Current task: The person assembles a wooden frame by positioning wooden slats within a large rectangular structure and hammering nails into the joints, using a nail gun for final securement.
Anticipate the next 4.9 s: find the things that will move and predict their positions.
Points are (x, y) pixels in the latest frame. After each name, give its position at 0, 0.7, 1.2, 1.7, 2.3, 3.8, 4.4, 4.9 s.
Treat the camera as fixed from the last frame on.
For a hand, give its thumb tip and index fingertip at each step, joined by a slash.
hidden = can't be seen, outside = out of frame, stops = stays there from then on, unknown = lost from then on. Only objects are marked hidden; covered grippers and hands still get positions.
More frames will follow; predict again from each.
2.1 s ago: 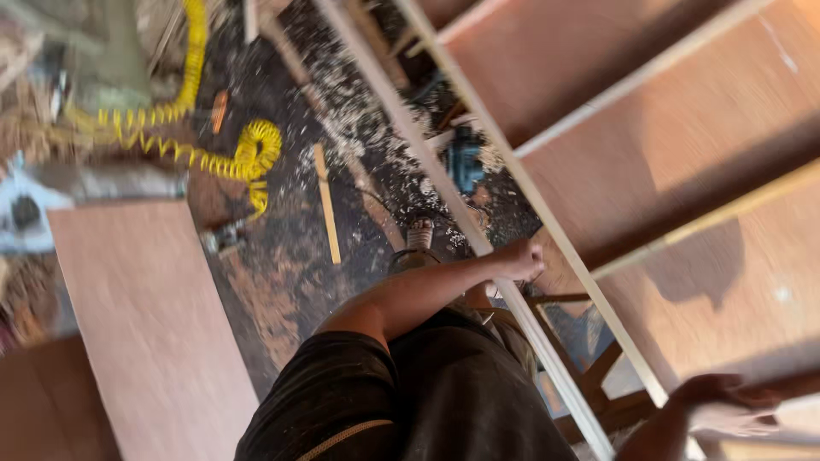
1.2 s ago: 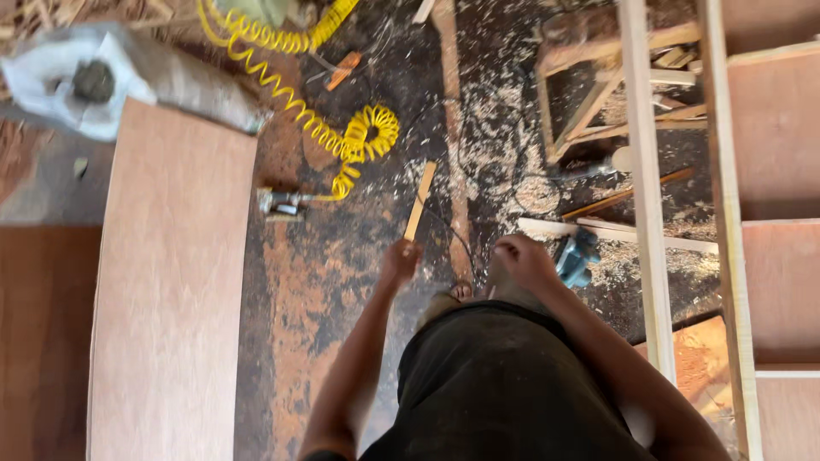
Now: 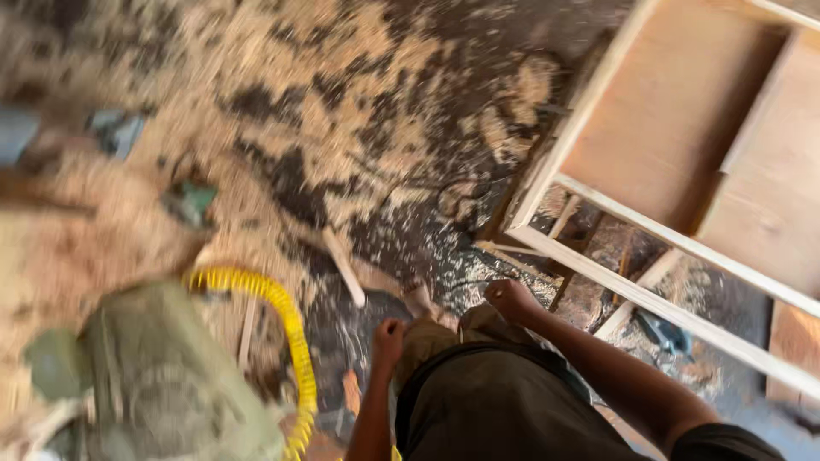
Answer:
left hand: (404, 318)/(401, 321) (464, 261)/(453, 271) (436, 297)/(425, 293) (469, 330)/(459, 326) (480, 397)/(474, 387) (522, 450)/(513, 437) outside outside
right hand: (484, 296)/(487, 299) (504, 286)/(505, 286) (482, 403)/(480, 401) (506, 424)/(505, 422) outside outside outside outside

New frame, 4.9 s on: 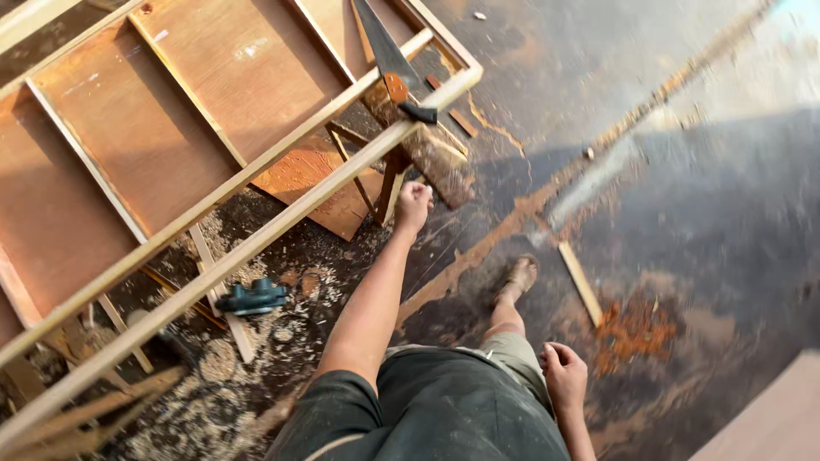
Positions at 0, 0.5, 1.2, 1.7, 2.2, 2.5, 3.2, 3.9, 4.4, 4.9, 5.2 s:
hand saw with orange and black handle: (388, 61) (394, 9) outside outside stops
claw hammer with black grip: hidden hidden hidden hidden (229, 55) (229, 55) outside outside outside outside outside
thin pale wooden divider slat: (323, 41) (323, 41) (323, 41) (323, 41) (323, 41) (323, 41) (323, 41) outside (288, 3) outside (297, 1)
left hand: (426, 190)/(422, 193) (414, 100)/(385, 101) (337, 94)/(325, 112) outside outside outside outside outside outside outside outside
right hand: (548, 346)/(545, 344) (643, 80)/(639, 86) outside outside outside outside outside outside outside outside outside

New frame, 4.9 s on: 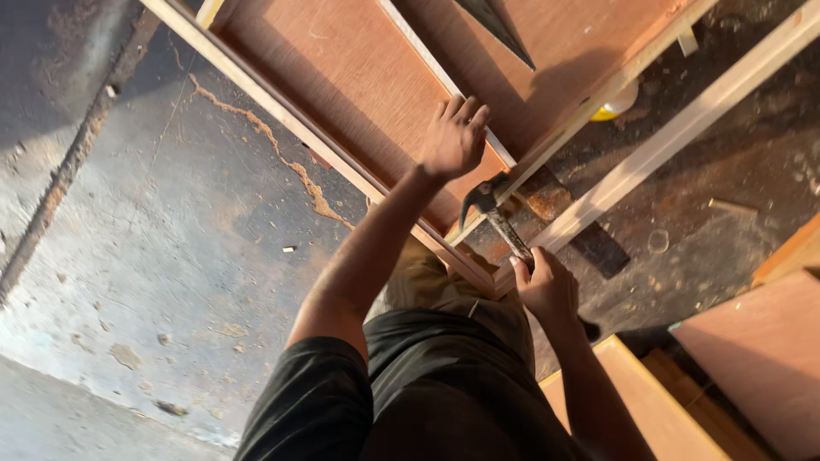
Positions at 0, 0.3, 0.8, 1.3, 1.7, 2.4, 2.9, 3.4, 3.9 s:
claw hammer with black grip: (510, 237) (518, 230) (494, 211) (500, 210) (464, 239) (461, 246) (502, 214) (509, 213) (493, 213)
thin pale wooden divider slat: (429, 61) (417, 56) (392, 14) (387, 12) (400, 5) (400, 5) (397, 17) (398, 26) (408, 26)
left hand: (482, 133)/(490, 116) (469, 144)/(486, 139) (479, 136)/(491, 130) (478, 134)/(491, 127) (436, 153)/(457, 125) (432, 160)/(456, 124) (490, 132)/(494, 128) (487, 131)/(490, 127) (491, 129)/(490, 121)
right hand: (518, 258)/(530, 257) (515, 241)/(530, 243) (496, 228)/(509, 239) (494, 231)/(504, 244) (461, 256)/(473, 267) (458, 259)/(467, 263) (505, 227)/(512, 241) (503, 232)/(511, 247) (487, 234)/(498, 242)

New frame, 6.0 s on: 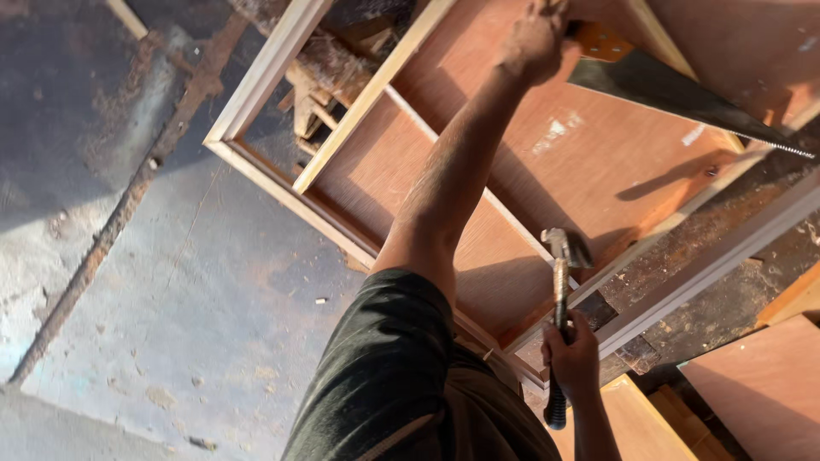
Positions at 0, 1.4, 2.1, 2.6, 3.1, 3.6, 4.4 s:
hand saw with orange and black handle: (653, 85) (587, 126) stops
claw hammer with black grip: (561, 301) (470, 126) (469, 118) (456, 182) (436, 176) (450, 127) (436, 140)
left hand: (551, 28)/outside (455, 148)/(455, 164) (445, 155)/(452, 161) (449, 155)/(450, 166) (459, 153)/(454, 156) (453, 145)/(447, 161) (454, 148)/(452, 162)
right hand: (543, 327)/(547, 321) (471, 143)/(477, 136) (467, 141)/(478, 139) (469, 198)/(469, 174) (458, 194)/(446, 163) (471, 163)/(472, 136) (448, 151)/(442, 127)

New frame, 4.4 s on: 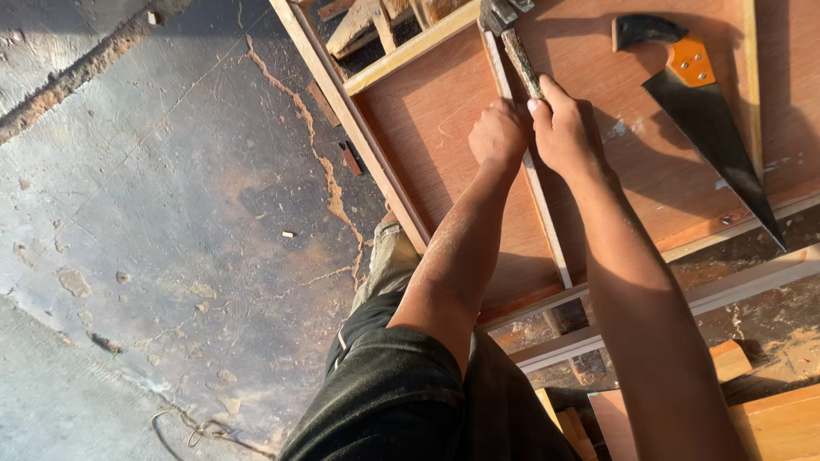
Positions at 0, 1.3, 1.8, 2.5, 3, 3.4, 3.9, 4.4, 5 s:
claw hammer with black grip: (528, 77) (550, 199) (504, 290) (470, 290) (451, 284) (481, 135) (494, 100) (494, 96) (494, 164)
left hand: (521, 102)/(509, 118) (470, 18)/outside (476, 19)/(470, 5) outside outside (453, 26)/(443, 21) (462, 38)/(432, 72) (462, 38)/(428, 56) (455, 37)/outside
right hand: (535, 93)/(541, 64) (542, 219)/(532, 216) (499, 305)/(504, 285) (456, 295)/(453, 307) (445, 303)/(434, 306) (475, 149)/(459, 162) (488, 111)/(470, 130) (488, 107)/(471, 125) (488, 177)/(467, 188)

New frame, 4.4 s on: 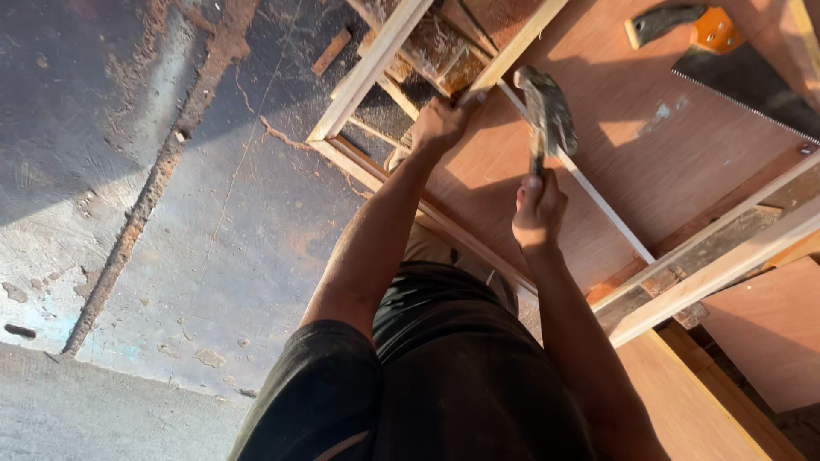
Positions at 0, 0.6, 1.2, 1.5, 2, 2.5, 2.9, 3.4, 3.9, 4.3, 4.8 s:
claw hammer with black grip: (537, 160) (555, 215) (536, 252) (557, 289) (638, 326) (626, 323) (653, 352) (670, 335) (651, 342) (663, 342) (659, 337)
left hand: (483, 103)/(451, 118) (477, 108)/(453, 69) (519, 43)/(511, 39) (574, 165)/(602, 145) (634, 261)/(642, 253) (637, 259)/(646, 252) (632, 253)/(640, 251) (625, 257)/(637, 249) (628, 257)/(640, 249) (630, 253)/(641, 251) (636, 256)/(648, 251)
right hand: (535, 174)/(522, 189) (554, 229)/(537, 242) (536, 275)/(523, 278) (551, 307)/(535, 306) (633, 336)/(611, 336) (623, 336)/(607, 340) (651, 353)/(656, 358) (667, 345)/(673, 350) stops

